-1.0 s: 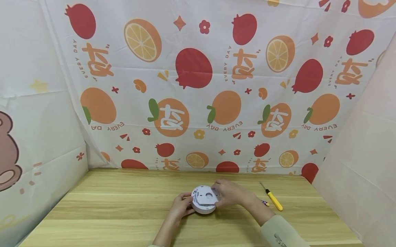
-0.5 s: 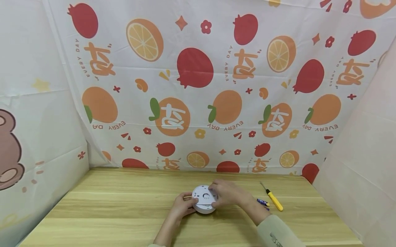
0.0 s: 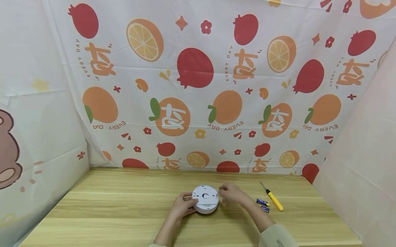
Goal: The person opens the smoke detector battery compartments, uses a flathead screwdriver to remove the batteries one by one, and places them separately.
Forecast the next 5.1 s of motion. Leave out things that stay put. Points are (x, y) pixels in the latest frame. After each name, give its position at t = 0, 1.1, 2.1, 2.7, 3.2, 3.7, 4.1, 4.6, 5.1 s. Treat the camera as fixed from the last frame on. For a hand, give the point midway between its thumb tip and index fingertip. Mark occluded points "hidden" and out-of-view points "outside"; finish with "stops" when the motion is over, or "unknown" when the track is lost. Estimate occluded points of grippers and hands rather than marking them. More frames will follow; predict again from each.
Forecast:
round white smoke detector: (205, 200) (205, 200) (205, 200) (205, 199) (205, 199) (205, 199) (205, 198) (205, 195) (206, 190)
right hand: (206, 192) (204, 199) (205, 200) (205, 199) (206, 198) (204, 203) (204, 201) (204, 195) (205, 192)

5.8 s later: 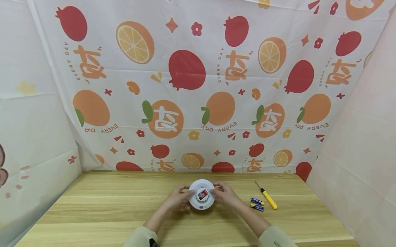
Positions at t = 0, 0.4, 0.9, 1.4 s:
left hand: (183, 191) (182, 195) (183, 200) unknown
right hand: (200, 189) (200, 193) (200, 200) unknown

